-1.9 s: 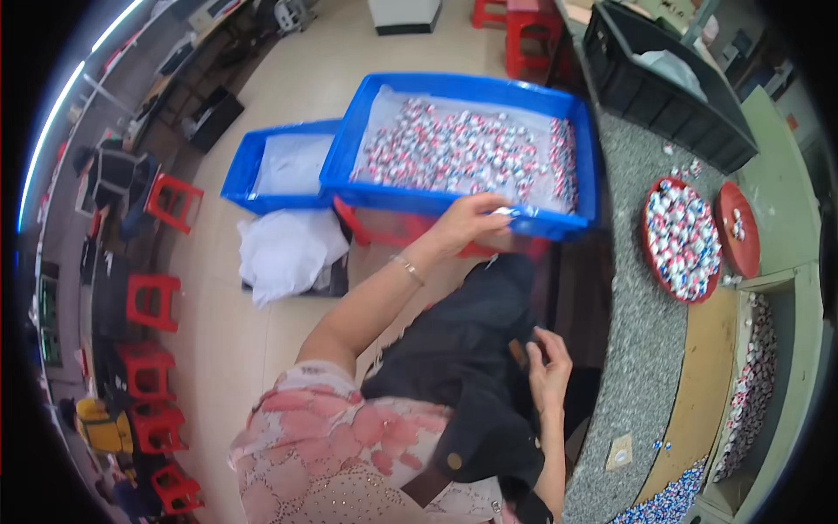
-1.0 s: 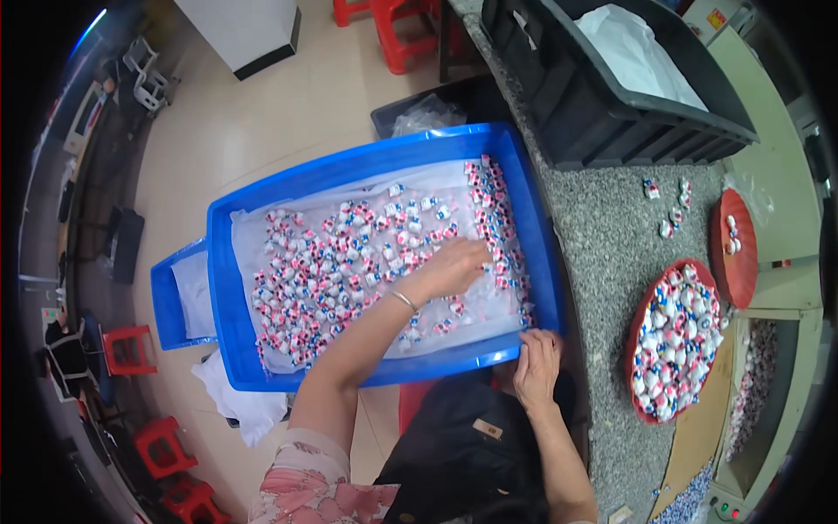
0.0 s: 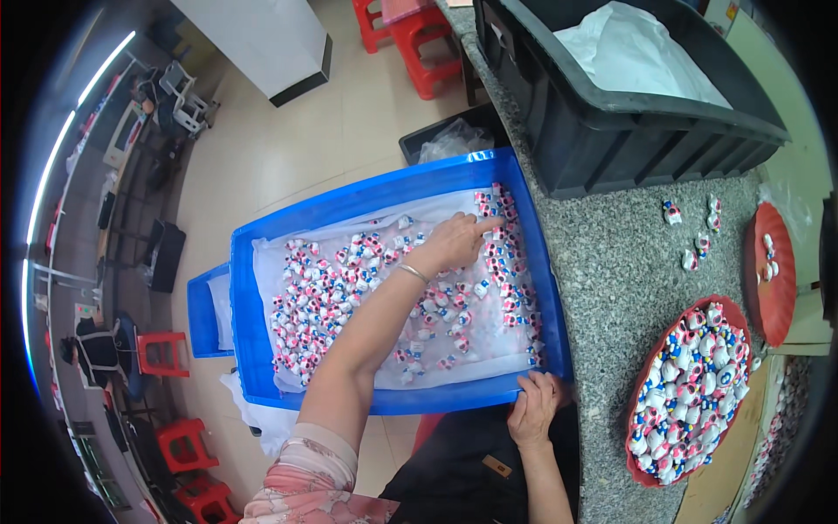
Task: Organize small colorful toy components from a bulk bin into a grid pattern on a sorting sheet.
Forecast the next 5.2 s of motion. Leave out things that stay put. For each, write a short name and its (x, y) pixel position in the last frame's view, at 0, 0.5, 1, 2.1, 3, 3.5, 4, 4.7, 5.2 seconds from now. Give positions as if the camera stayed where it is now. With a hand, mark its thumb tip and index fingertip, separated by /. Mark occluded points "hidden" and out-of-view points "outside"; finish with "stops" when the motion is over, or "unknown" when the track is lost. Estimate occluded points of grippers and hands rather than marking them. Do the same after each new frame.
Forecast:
left hand: (477, 243)/(498, 226) (469, 233)/(486, 213) (465, 240)/(484, 225) (473, 244)/(496, 230) (491, 263)/(492, 256) (487, 263)/(492, 253) (482, 266)/(496, 253) (481, 295)/(504, 288) (508, 330)/(521, 317)
right hand: (519, 392)/(521, 378) (520, 392)/(521, 378) (499, 323)/(499, 314) (515, 243)/(502, 226) (512, 239)/(508, 235) (515, 239)/(505, 224) (512, 376)/(507, 358) (511, 372)/(511, 355) (510, 378)/(510, 364)

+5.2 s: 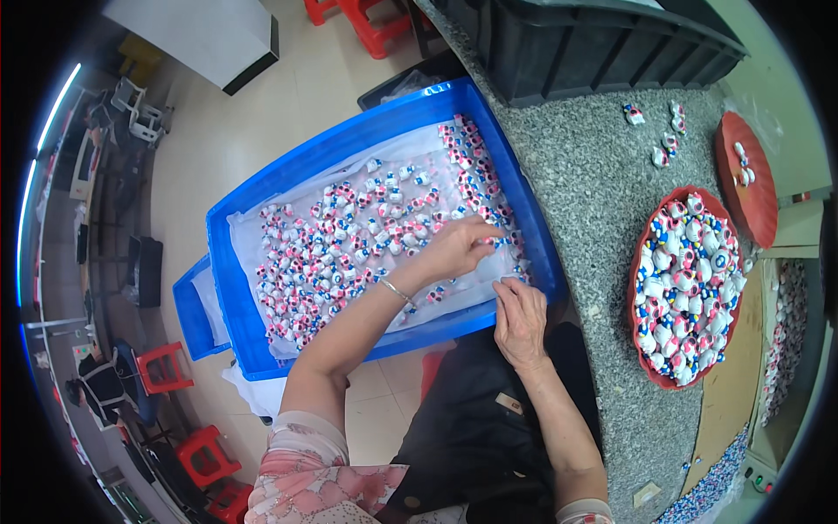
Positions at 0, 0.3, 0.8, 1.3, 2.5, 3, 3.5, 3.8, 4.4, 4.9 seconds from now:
small white, pink and blue toy figure: (460, 214) (460, 214) (460, 214) (471, 227) (501, 265) hidden hidden hidden hidden hidden
small white, pink and blue toy figure: hidden hidden hidden hidden (454, 213) (496, 271) (509, 283) (510, 280) (503, 284) (509, 287)
left hand: (491, 253)/(502, 238) (492, 266)/(496, 248) (493, 258)/(492, 244) (474, 235)/(474, 222) (451, 224)/(447, 212) (488, 284)/(498, 265) (497, 290)/(509, 280) (500, 285)/(513, 277) (495, 293)/(505, 280) (504, 292)/(506, 284)
right hand: (501, 300)/(499, 284) (499, 307)/(497, 289) (497, 334)/(493, 311) (495, 337)/(488, 312) stops

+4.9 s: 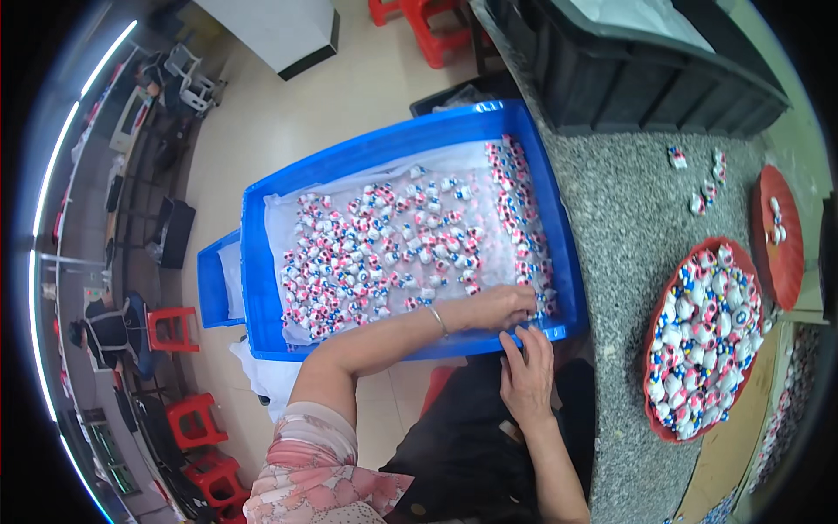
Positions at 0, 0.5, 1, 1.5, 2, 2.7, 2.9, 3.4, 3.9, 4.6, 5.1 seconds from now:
small white, pink and blue toy figure: hidden hidden (481, 192) (478, 197) (479, 149) (469, 146) stops
small white, pink and blue toy figure: hidden hidden hidden hidden hidden (454, 187) (450, 185) (471, 164) (468, 157) stops
left hand: (525, 319)/(528, 311) (467, 195)/(472, 189) (474, 181)/(481, 177) (469, 209)/(483, 201) (476, 156)/(480, 150) (455, 154)/(455, 148) (452, 191)/(454, 180) (477, 172)/(475, 164) (473, 161)/(465, 155) (476, 170)/(471, 175) (462, 160)/(454, 158)

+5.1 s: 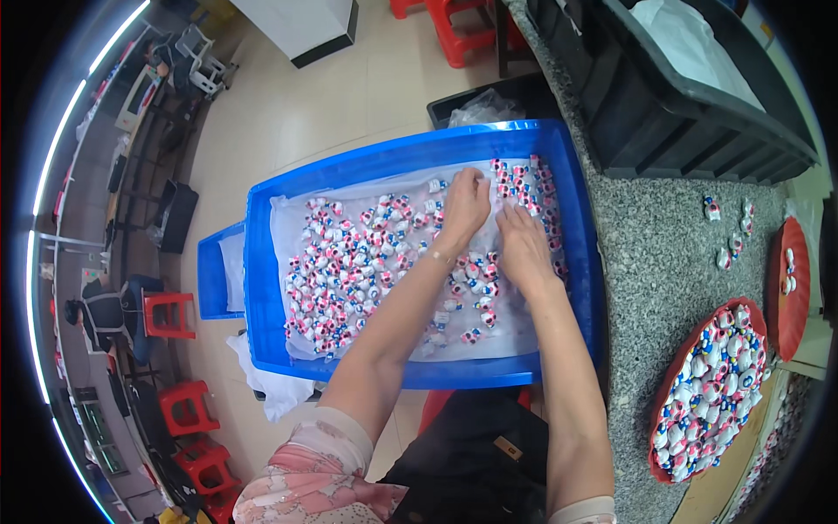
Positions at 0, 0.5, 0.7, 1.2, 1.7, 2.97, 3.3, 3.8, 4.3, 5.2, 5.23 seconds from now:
small white, pink and blue toy figure: hidden hidden hidden hidden hidden hidden hidden (482, 257) (502, 245) (510, 250) (510, 250)
left hand: (487, 178)/(478, 175) (499, 261)/(496, 249) (493, 223)/(497, 207) (488, 232)/(504, 224) (500, 232)/(504, 219) (505, 240)/(503, 227) (508, 234)/(509, 225) (481, 263)/(482, 252) (505, 255)/(502, 242) (461, 277)/(475, 268) (462, 275)/(477, 266)
right hand: (512, 240)/(502, 211) (540, 284)/(540, 260) (536, 290)/(536, 267) (532, 249)/(526, 223) (537, 275)/(537, 250) (533, 303)/(534, 277) (524, 263)/(517, 243) (529, 270)/(522, 244) (535, 279)/(527, 254) (536, 286)/(525, 255) (536, 288)/(526, 258)

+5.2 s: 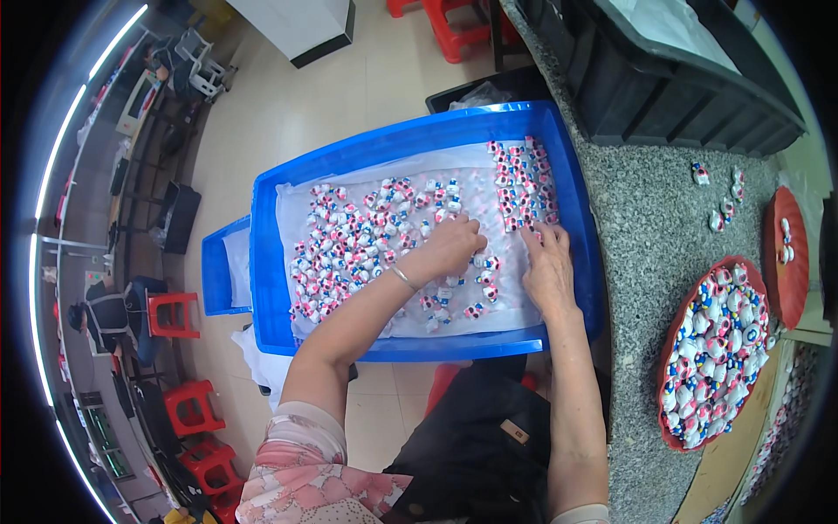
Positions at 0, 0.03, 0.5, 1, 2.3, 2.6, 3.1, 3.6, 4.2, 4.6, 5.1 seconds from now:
small white, pink and blue toy figure: hidden hidden hidden (496, 245) (524, 252) (523, 250) (522, 254) hidden hidden hidden hidden
small white, pink and blue toy figure: hidden hidden hidden hidden (492, 294) (492, 294) (492, 294) (527, 270) (527, 270) hidden hidden
left hand: (464, 255)/(479, 246) (465, 253)/(480, 244) (508, 249)/(517, 236) (497, 252)/(500, 241) (523, 261)/(523, 249) (520, 258)/(520, 242) (473, 279)/(489, 275) (524, 282)/(529, 263) (486, 295)/(493, 288) (526, 295)/(526, 275) (472, 321)/(481, 309)
right hand: (538, 261)/(526, 230) (538, 263)/(527, 233) (543, 274)/(533, 251) (547, 274)/(538, 245) (540, 285)/(536, 259) (538, 286)/(529, 258) (544, 294)/(538, 267) (542, 304)/(536, 288) (552, 306)/(551, 287) (547, 314)/(548, 294) (549, 312)/(551, 296)

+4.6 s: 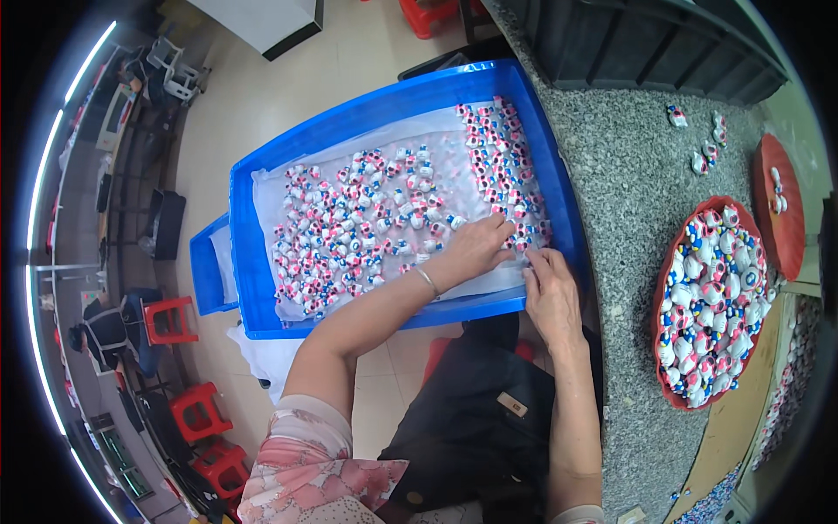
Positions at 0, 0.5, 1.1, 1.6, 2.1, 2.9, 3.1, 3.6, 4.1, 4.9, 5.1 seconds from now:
small white, pink and blue toy figure: hidden (461, 221) (461, 221) (461, 221) (498, 240) hidden hidden hidden hidden hidden hidden
left hand: (510, 256)/(507, 235) (456, 287)/(464, 274) (505, 274)/(514, 261) (511, 271)/(519, 261) (488, 249)/(503, 239) (449, 225)/(455, 220) (440, 227)/(443, 224) (451, 132)/(452, 120) (447, 127)/(451, 118) (435, 174)/(437, 169) (430, 177)/(432, 172)
right hand: (531, 272)/(530, 251) (533, 270)/(533, 253) (548, 283)/(545, 265) (551, 289)/(549, 270) (554, 255)/(548, 235) (534, 247)/(533, 230) (502, 233)/(500, 217) (481, 185)/(479, 172) (468, 143)/(460, 122) unknown

